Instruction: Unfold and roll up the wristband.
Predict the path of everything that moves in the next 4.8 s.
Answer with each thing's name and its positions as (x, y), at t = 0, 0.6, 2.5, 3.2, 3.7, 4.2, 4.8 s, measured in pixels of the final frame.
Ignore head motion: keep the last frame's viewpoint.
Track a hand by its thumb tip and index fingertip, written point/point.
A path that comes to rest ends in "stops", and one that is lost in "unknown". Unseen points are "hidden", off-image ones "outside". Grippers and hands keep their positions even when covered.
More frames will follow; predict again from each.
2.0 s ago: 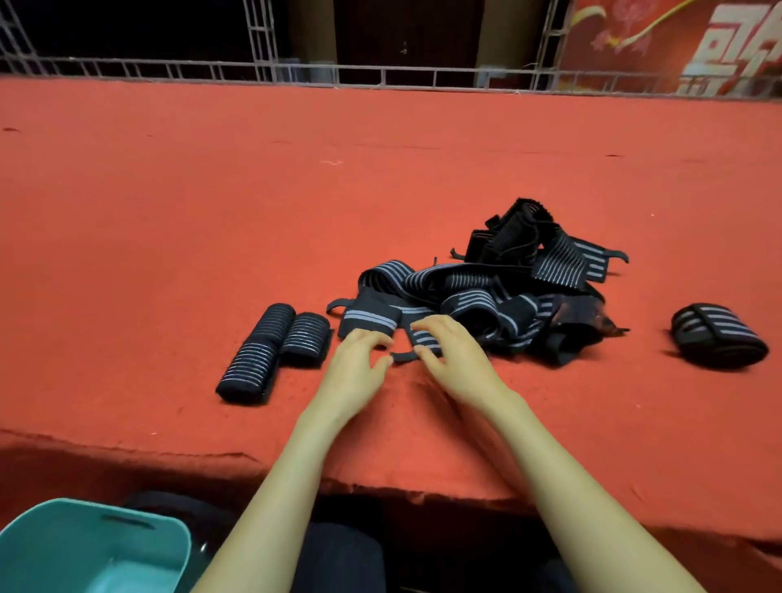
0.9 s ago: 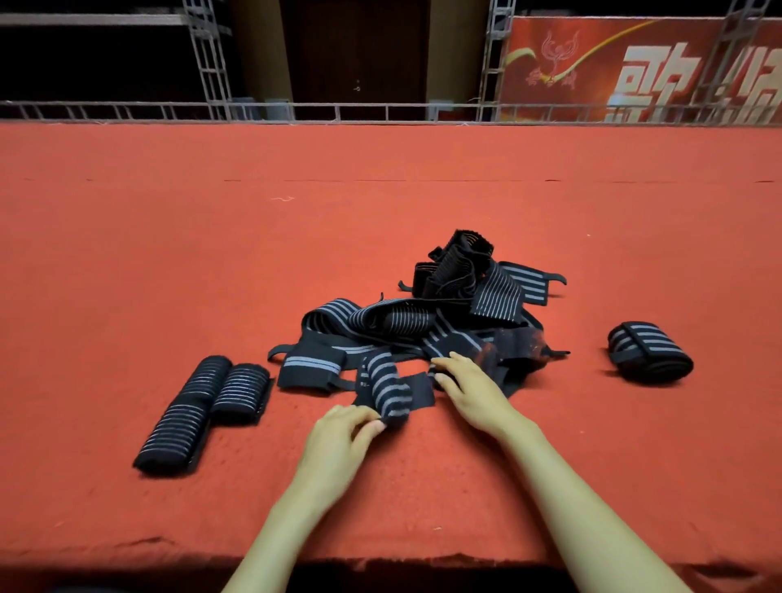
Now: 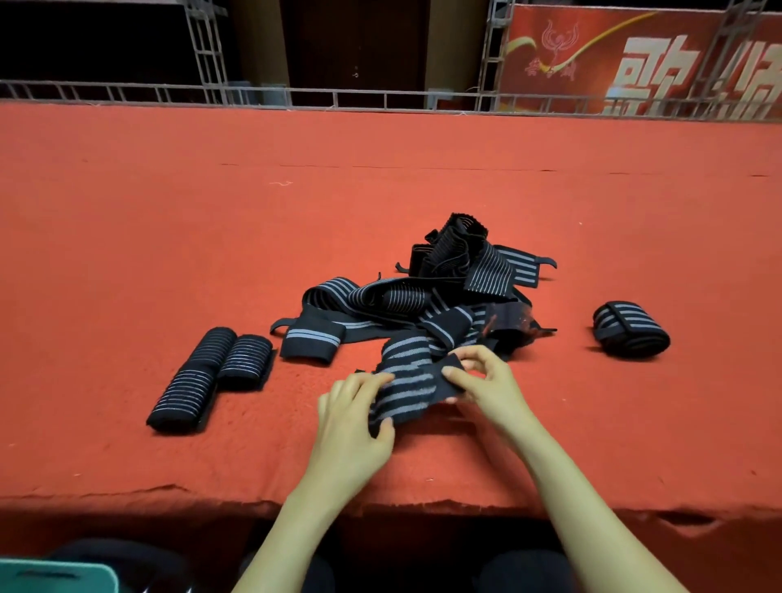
black wristband with wide grey stripes: (408, 379) (410, 388) (442, 402) (451, 421) (459, 424) stops
black grey-striped wristband with velcro patch: (403, 285) (403, 285) (403, 285) (403, 285) (403, 285) (403, 285) (421, 291)
left hand: (390, 418)/(395, 374) (381, 390)/(373, 401) (304, 378)/(288, 348) (400, 402)/(396, 382) (397, 410)/(392, 388) (401, 327)/(395, 307) (414, 278)/(416, 279)
right hand: (443, 372)/(448, 360) (426, 380)/(437, 356) (442, 418)/(451, 393) (479, 421)/(491, 403) (497, 410)/(505, 385) (430, 363)/(426, 356) (444, 287)/(439, 260)

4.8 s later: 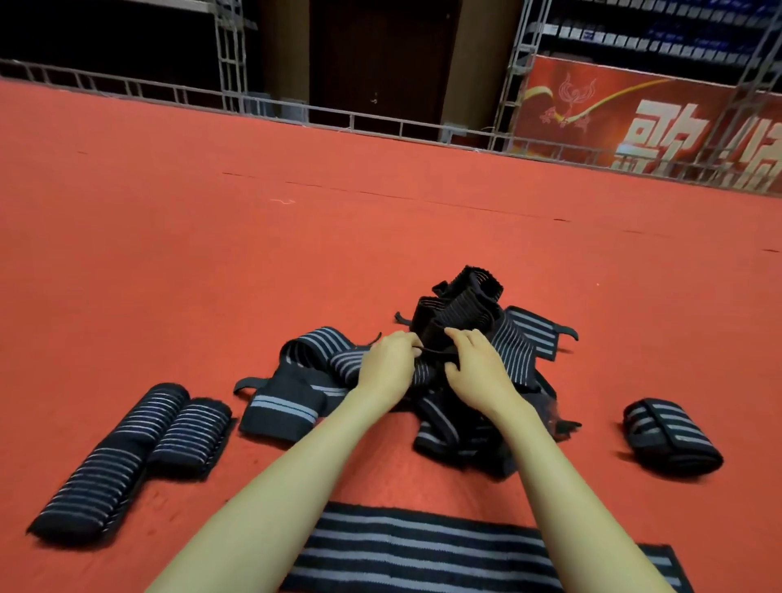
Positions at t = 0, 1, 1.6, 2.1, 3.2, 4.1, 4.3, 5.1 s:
black grey-striped wristband with velcro patch: (422, 357) (433, 365) (298, 421) (297, 426) (392, 408) (415, 529) (435, 526) (442, 531)
left hand: (416, 344)/(418, 343) (392, 292)/(407, 300) (371, 394)/(379, 344) (465, 349)/(465, 352) (386, 378)/(389, 390) (244, 521)/(239, 517) (250, 527)/(246, 522) (251, 531)/(237, 532)
right hand: (451, 359)/(448, 323) (537, 352)/(523, 336) (525, 348)/(518, 333) (526, 365)/(524, 361) (419, 475)/(414, 443) (493, 572)/(519, 564) (523, 570)/(545, 546) (522, 561)/(543, 515)

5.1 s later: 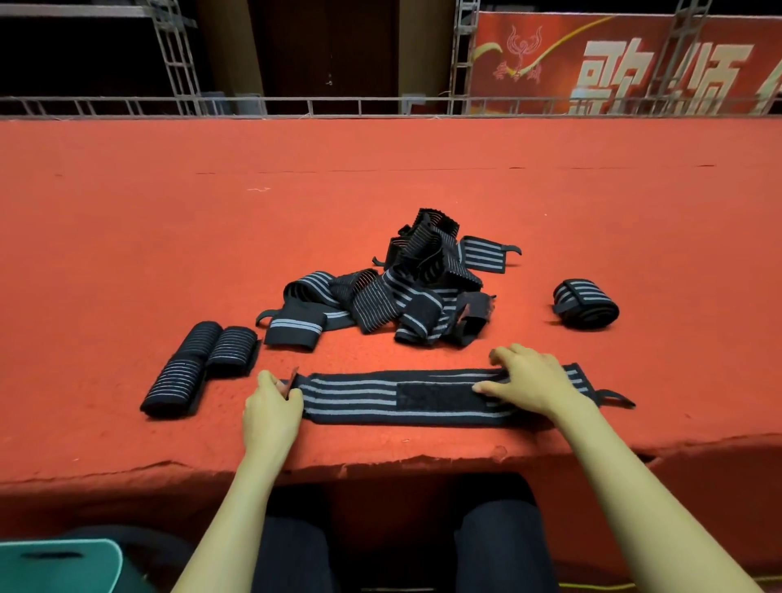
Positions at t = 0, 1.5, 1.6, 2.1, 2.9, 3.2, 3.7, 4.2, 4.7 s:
black grey-striped wristband with velcro patch: (428, 397) (444, 388) stops
left hand: (289, 390)/(280, 391) (274, 377)/(267, 374) (273, 378)/(268, 376) (277, 387)/(272, 387) (268, 379)/(263, 381) (276, 363)/(271, 368) (269, 376)/(265, 375) (282, 355)/(276, 361) (266, 380)/(256, 385)
right hand: (473, 381)/(488, 357) (406, 410)/(407, 371) (407, 411)/(410, 371) (397, 404)/(402, 373) (310, 411)/(310, 374) (318, 406)/(322, 362) (310, 406)/(311, 371) (324, 402)/(324, 361) (311, 412)/(312, 375)

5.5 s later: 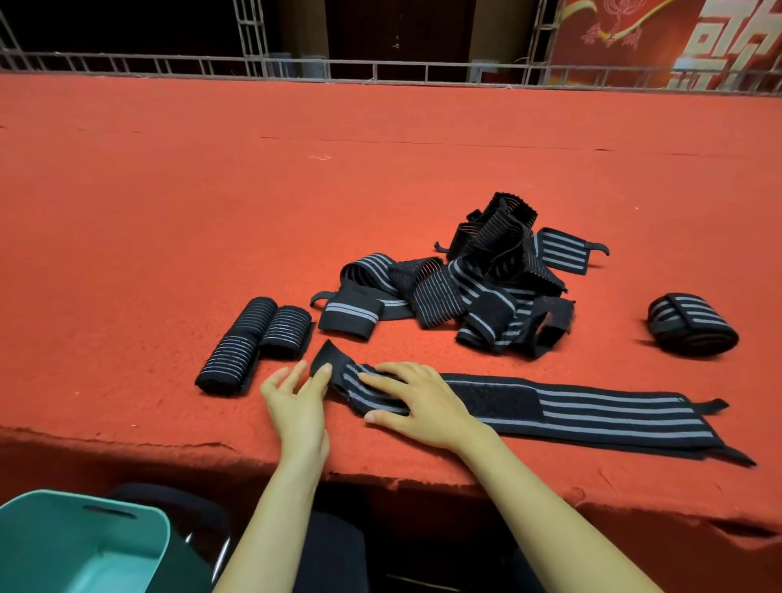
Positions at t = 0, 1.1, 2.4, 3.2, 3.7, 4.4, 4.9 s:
black wristband with wide grey stripes: (532, 438) (551, 433) (577, 431) (578, 429) (508, 430) (529, 427) (466, 411)
black grey-striped wristband with velcro patch: (507, 405) (531, 407) (563, 411) (563, 411) (495, 413) (445, 401) (452, 399)
left hand: (330, 369)/(298, 362) (387, 392)/(395, 380) (461, 396)/(470, 389) (451, 399)/(435, 370) (381, 397)/(387, 358) (423, 394)/(402, 372) (448, 397)/(440, 368)
right hand: (368, 412)/(360, 373) (421, 421)/(418, 377) (463, 425)/(465, 379) (454, 423)/(459, 369) (393, 422)/(401, 376) (434, 436)/(439, 378) (470, 438)/(474, 385)

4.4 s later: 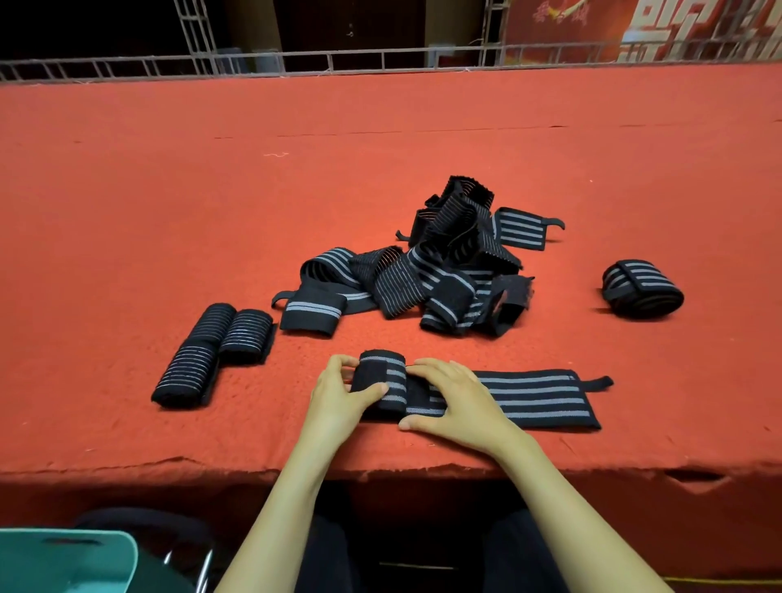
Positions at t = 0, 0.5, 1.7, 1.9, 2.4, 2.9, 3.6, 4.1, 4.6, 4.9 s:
black wristband with wide grey stripes: (489, 403) (428, 395) (465, 390) (456, 387) (363, 383) (426, 373) (429, 382) (516, 389) (520, 396) (502, 361)
black grey-striped wristband with velcro patch: (409, 388) (416, 385) (459, 384) (451, 383) (360, 376) (419, 368) (429, 377) (516, 387) (520, 393) (503, 358)
left hand: (387, 383)/(364, 364) (411, 384)/(401, 355) (468, 384)/(434, 367) (454, 386)/(427, 364) (369, 380)/(345, 354) (429, 377)/(441, 368) (442, 384)/(419, 351) (527, 390)/(514, 345) (514, 390)/(497, 360) (508, 387)/(494, 326)
right hand: (398, 423)/(403, 365) (435, 420)/(437, 369) (476, 419)/(475, 355) (468, 423)/(466, 358) (366, 423)/(370, 359) (430, 422)/(435, 345) (455, 413)/(452, 369) (527, 354)/(516, 349) (520, 389)/(527, 362) (505, 393)/(514, 325)

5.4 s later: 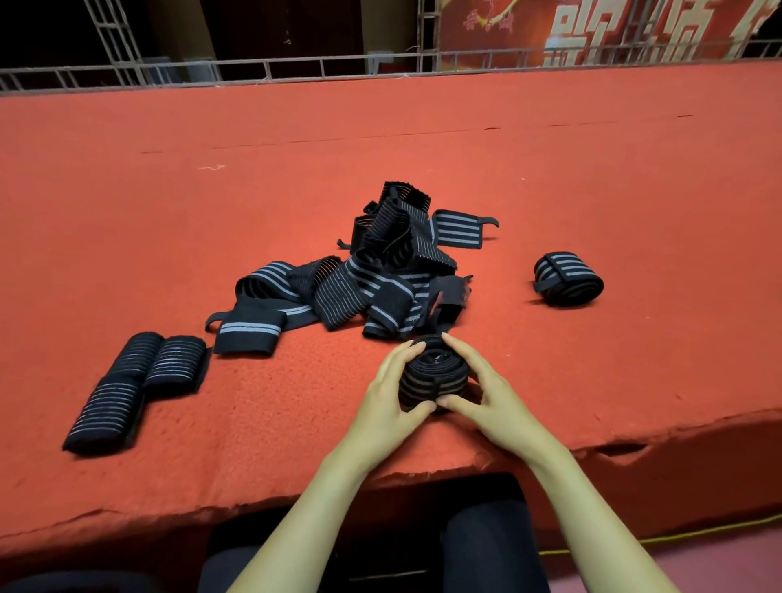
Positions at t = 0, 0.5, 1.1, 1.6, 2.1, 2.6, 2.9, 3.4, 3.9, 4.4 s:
black wristband with wide grey stripes: (434, 373) (480, 349) (528, 281) (525, 282) (526, 280) (535, 278) (524, 276) stops
black grey-striped wristband with velcro patch: (434, 370) (480, 347) (528, 281) (525, 282) (526, 280) (535, 278) (524, 276) stops
black wristband with thin stripes: (403, 240) (403, 240) (403, 240) (403, 240) (403, 240) (403, 240) (403, 240) (401, 235) (421, 248) (412, 241)
left hand: (435, 400)/(428, 343) (488, 373)/(462, 316) (535, 281)/(510, 264) (527, 276)/(501, 268) (532, 276)/(522, 281) (523, 274)/(507, 257) (476, 285)/(476, 272) (344, 307)/(341, 280) (423, 260)/(409, 223) (400, 236)/(394, 240)
right hand: (439, 401)/(440, 334) (492, 370)/(497, 330) (566, 275)/(571, 256) (564, 297)/(565, 264) (559, 306)/(564, 265) (556, 302)/(554, 263) (494, 303)/(487, 274) (410, 269)/(412, 233) (428, 243)/(426, 241) (421, 260)/(418, 238)

